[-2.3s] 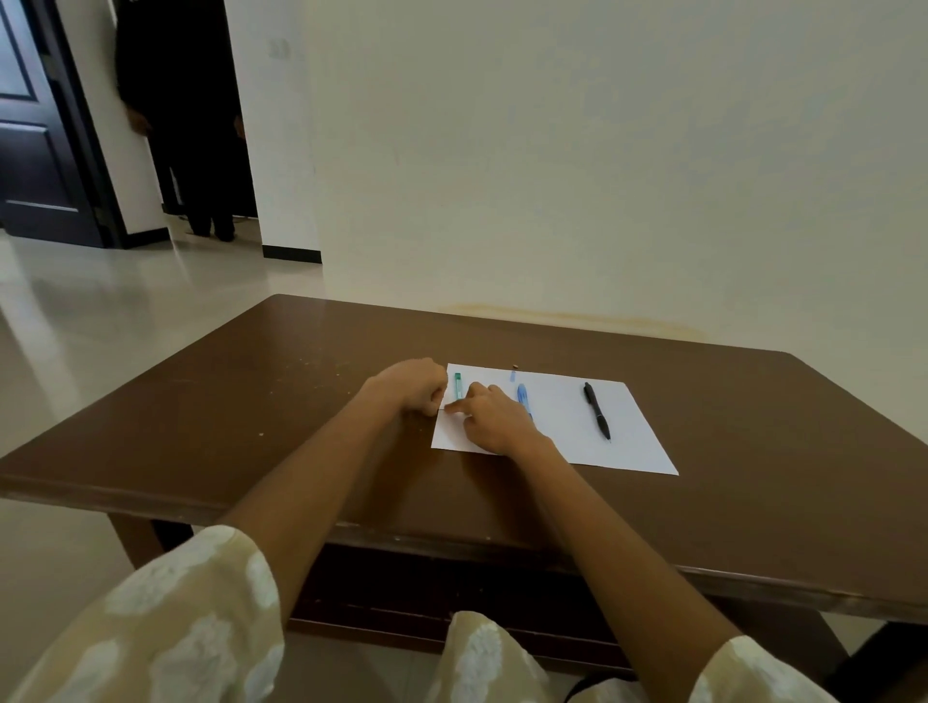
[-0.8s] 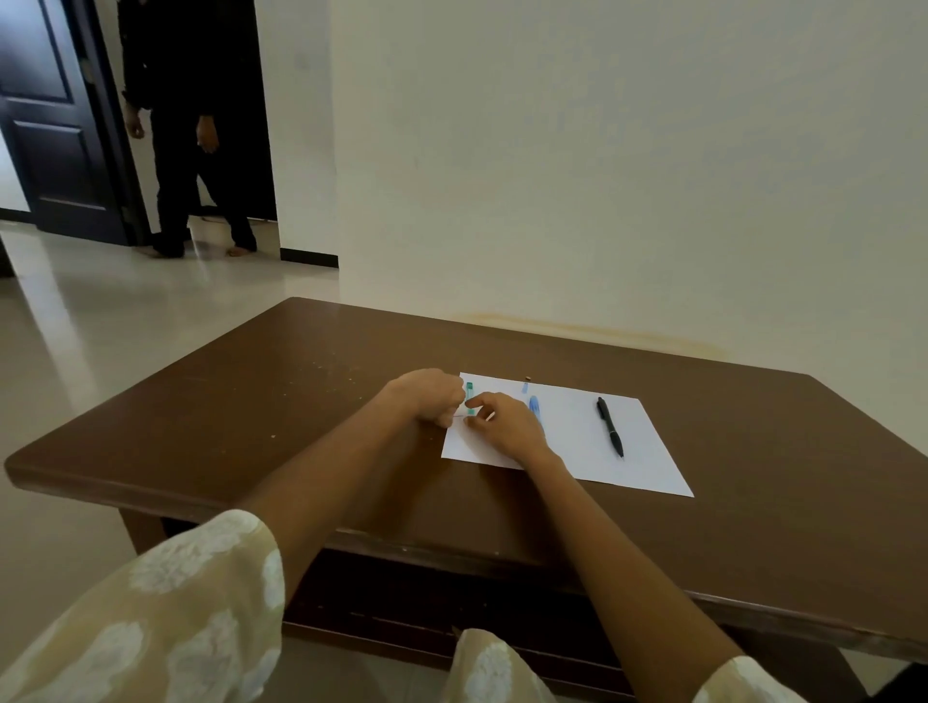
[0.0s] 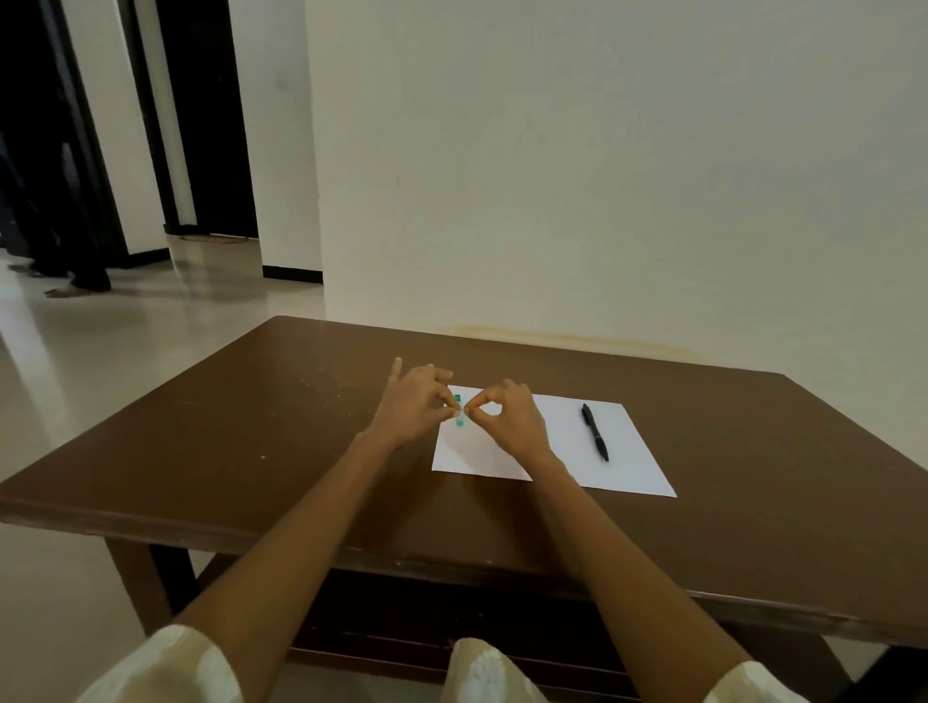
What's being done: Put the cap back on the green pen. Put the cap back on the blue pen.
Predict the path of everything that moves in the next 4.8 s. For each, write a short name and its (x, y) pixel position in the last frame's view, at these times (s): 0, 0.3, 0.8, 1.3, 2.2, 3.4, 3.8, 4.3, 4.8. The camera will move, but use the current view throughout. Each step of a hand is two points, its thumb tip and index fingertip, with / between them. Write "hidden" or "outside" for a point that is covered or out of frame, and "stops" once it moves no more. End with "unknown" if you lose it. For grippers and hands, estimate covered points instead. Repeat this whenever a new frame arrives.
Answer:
blue mechanical pencil: (529, 428) (529, 428) (529, 428) (543, 384) (512, 372) (496, 371) stops
left hand: (455, 406)/(454, 407) (492, 394)/(484, 372) (545, 412)/(513, 390) (532, 384)/(529, 384) (507, 385)/(502, 372) stops
right hand: (466, 405)/(469, 405) (513, 381)/(510, 387) (570, 387)/(566, 387) (566, 369)/(561, 372) (538, 356)/(534, 366) stops

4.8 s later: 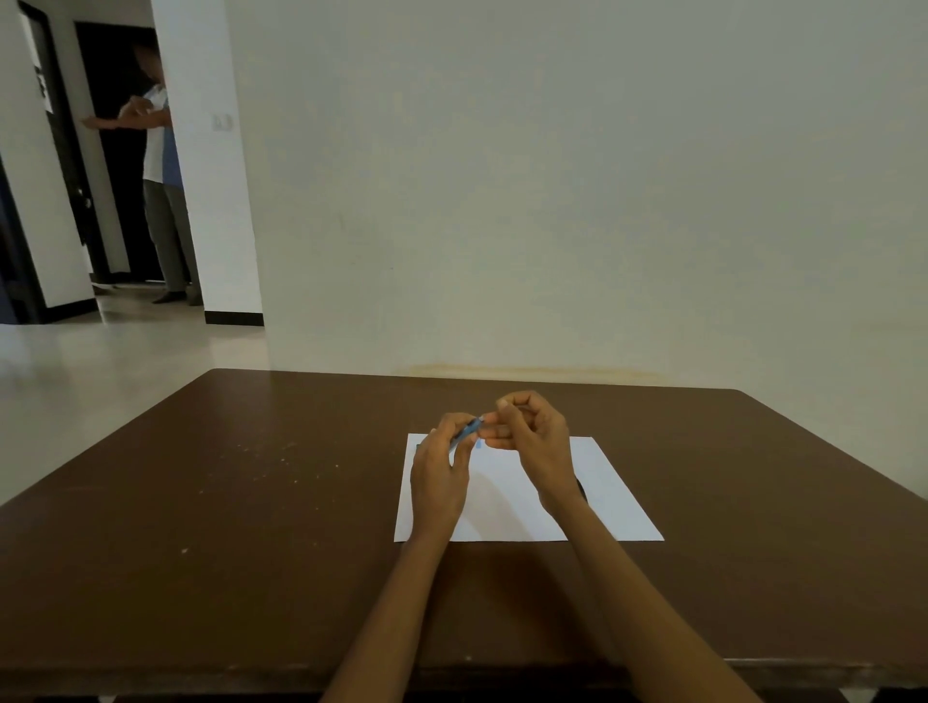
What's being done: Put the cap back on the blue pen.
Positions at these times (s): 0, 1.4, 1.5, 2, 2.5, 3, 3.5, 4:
blue mechanical pencil: (463, 433) (437, 418) (442, 412) (444, 420) (453, 396) (455, 400) (456, 405) (449, 410)
tiny dark eraser plug: hidden (480, 430) (480, 430) (476, 419) (461, 371) (460, 380) (469, 384) (466, 387)
left hand: (474, 436)/(468, 419) (439, 401)/(437, 393) (444, 393)/(444, 386) (446, 394)/(445, 387) (455, 397)/(451, 387) (459, 403)/(456, 389) (463, 409)/(458, 390) (460, 411)/(453, 389)
right hand: (503, 403)/(497, 407) (512, 425)/(500, 415) (509, 422)/(497, 419) (488, 417)/(489, 427) (467, 370)/(458, 366) (465, 379)/(456, 374) (474, 384)/(466, 378) (475, 385)/(467, 382)

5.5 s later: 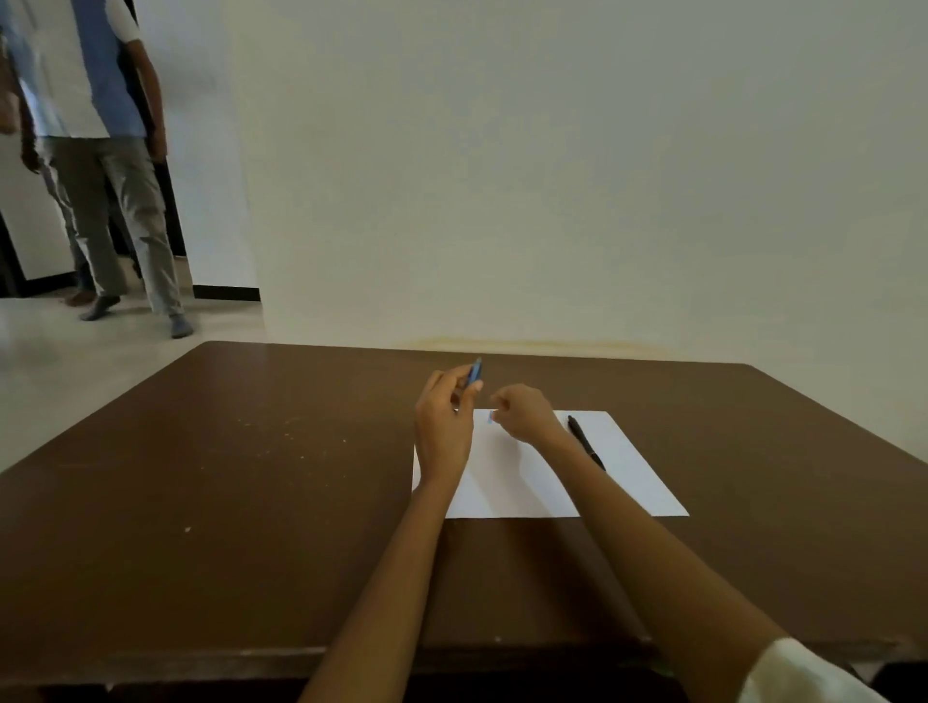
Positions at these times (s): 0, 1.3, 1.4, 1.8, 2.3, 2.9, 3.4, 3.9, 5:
blue mechanical pencil: (470, 381) (473, 378) (473, 379) (476, 379) (479, 382) (559, 362) (564, 356) (544, 353) (536, 361)
small translucent blue cap: (492, 419) (484, 356) (482, 357) (483, 363) (485, 368) hidden hidden hidden hidden
left hand: (474, 382)/(470, 364) (476, 383)/(474, 371) (475, 383)/(473, 370) (479, 385)/(474, 374) (481, 387)/(479, 377) (448, 368)/(487, 357) (449, 405)/(498, 392) (457, 408)/(505, 402) (459, 397)/(497, 379)
right hand: (494, 413)/(499, 423) (487, 344)/(475, 346) (489, 345)/(477, 347) (484, 351)/(477, 358) (480, 358)/(480, 368) (575, 299)/(550, 312) (600, 298)/(587, 333) (568, 293)/(564, 326) (551, 306)/(549, 334)

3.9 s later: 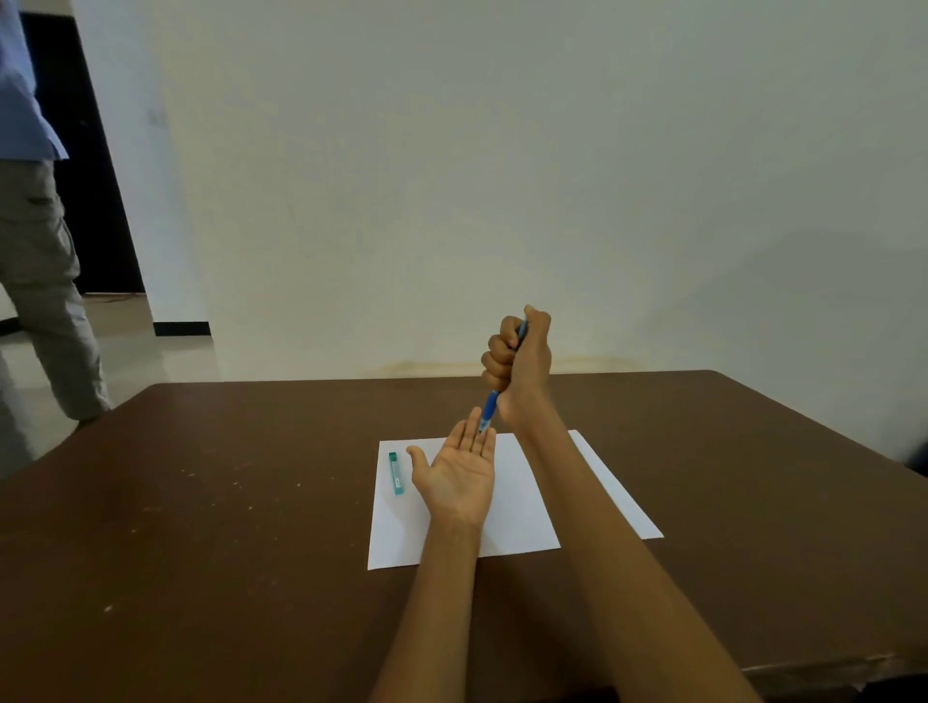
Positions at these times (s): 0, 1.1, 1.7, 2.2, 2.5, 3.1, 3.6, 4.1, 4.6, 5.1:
blue mechanical pencil: (502, 377) (494, 386) (489, 387) (485, 388) (488, 393) (499, 401) (505, 407) (503, 401) (497, 412) (499, 412)
left hand: (419, 440)/(470, 428) (419, 428)/(459, 405) (392, 425)/(436, 411) (399, 430)/(441, 415) (399, 428)/(442, 414) (395, 426)/(435, 414) (397, 424)/(436, 411) (397, 428)/(439, 417) (402, 425)/(448, 414) (399, 425)/(448, 413)
right hand: (522, 314)/(520, 348) (506, 327)/(504, 357) (501, 324)/(499, 358) (496, 330)/(494, 360) (494, 333)/(494, 365) (508, 342)/(508, 371) (513, 351)/(513, 378) (516, 338)/(514, 371) (521, 362)/(515, 385) (523, 362)/(517, 384)

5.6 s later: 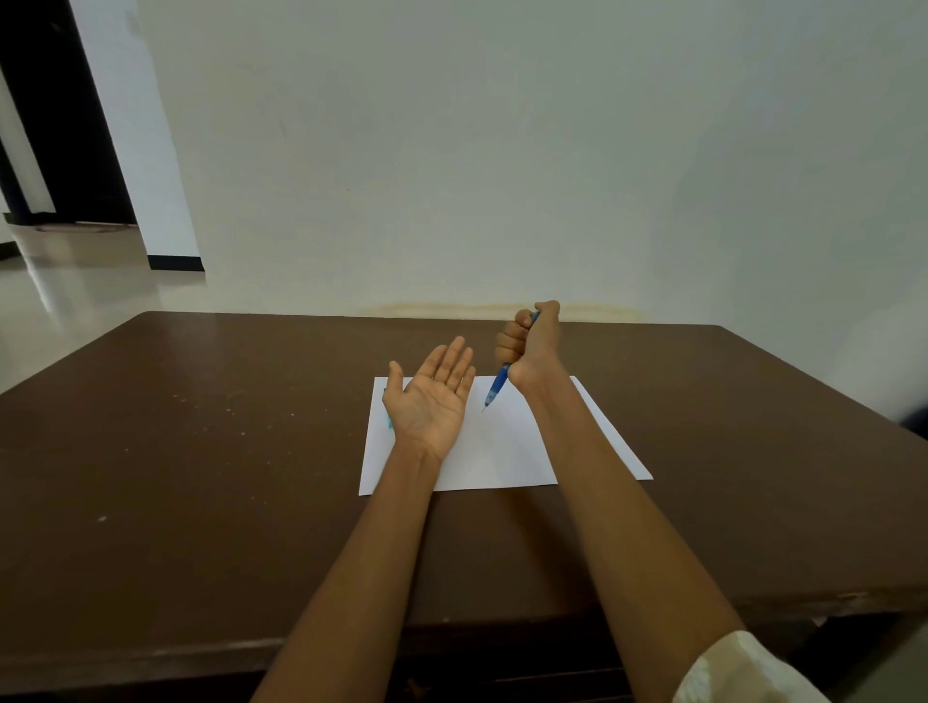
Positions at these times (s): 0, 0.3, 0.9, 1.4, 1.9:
blue mechanical pencil: (512, 359) (506, 357) (506, 360) (501, 360) (478, 411)
left hand: (398, 364)/(444, 355) (404, 361)/(451, 355) (403, 361)/(453, 351) (413, 347)/(452, 341) (458, 351)/(481, 357)
right hand: (530, 310)/(529, 329) (534, 312)/(527, 333) (535, 318)/(528, 337) (503, 327)/(483, 327) (473, 374)/(475, 380)

